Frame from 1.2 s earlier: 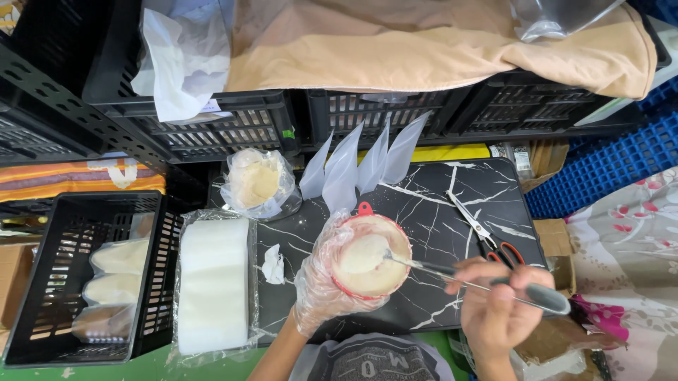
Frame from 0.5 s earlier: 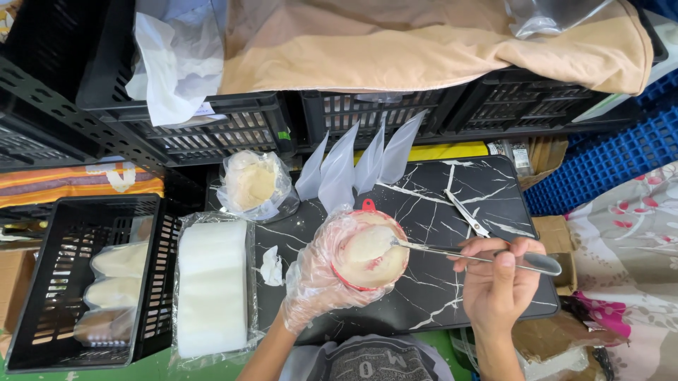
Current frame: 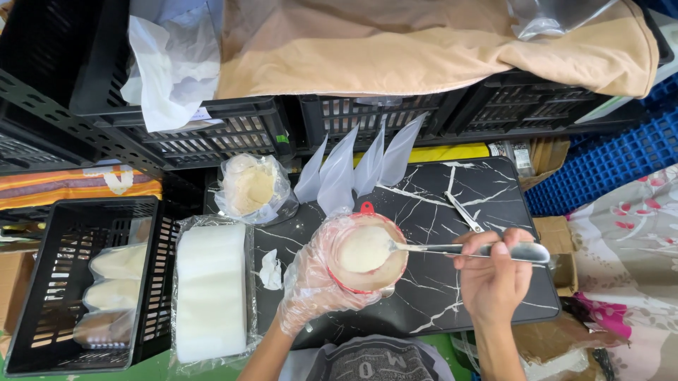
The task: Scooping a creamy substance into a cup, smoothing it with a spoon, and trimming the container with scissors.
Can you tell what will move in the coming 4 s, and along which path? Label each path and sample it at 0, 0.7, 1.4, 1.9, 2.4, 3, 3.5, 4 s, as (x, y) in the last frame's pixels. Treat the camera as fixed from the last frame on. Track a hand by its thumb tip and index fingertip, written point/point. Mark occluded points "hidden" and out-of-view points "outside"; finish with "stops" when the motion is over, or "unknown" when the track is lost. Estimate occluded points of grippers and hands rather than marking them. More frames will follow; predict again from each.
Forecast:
red plastic funnel: (367, 254) (365, 252) (365, 251) (368, 247) (361, 248) (329, 237) (324, 242) (487, 267)
long metal spoon: (440, 249) (434, 246) (445, 245) (437, 254) (468, 225) (481, 187) (494, 205) (617, 252)
left hand: (386, 287)/(370, 223) (394, 277)/(378, 239) (389, 283)/(379, 225) (380, 287)/(360, 220) (375, 285)/(355, 215) (345, 272)/(311, 209) (356, 282)/(307, 209) (450, 226)/(510, 252)
right hand: (497, 247)/(505, 249) (485, 226)/(494, 229) (495, 235)/(505, 237) (481, 250)/(491, 251) (553, 214)/(550, 221) (558, 198)/(556, 205) (561, 212)/(559, 221) outside

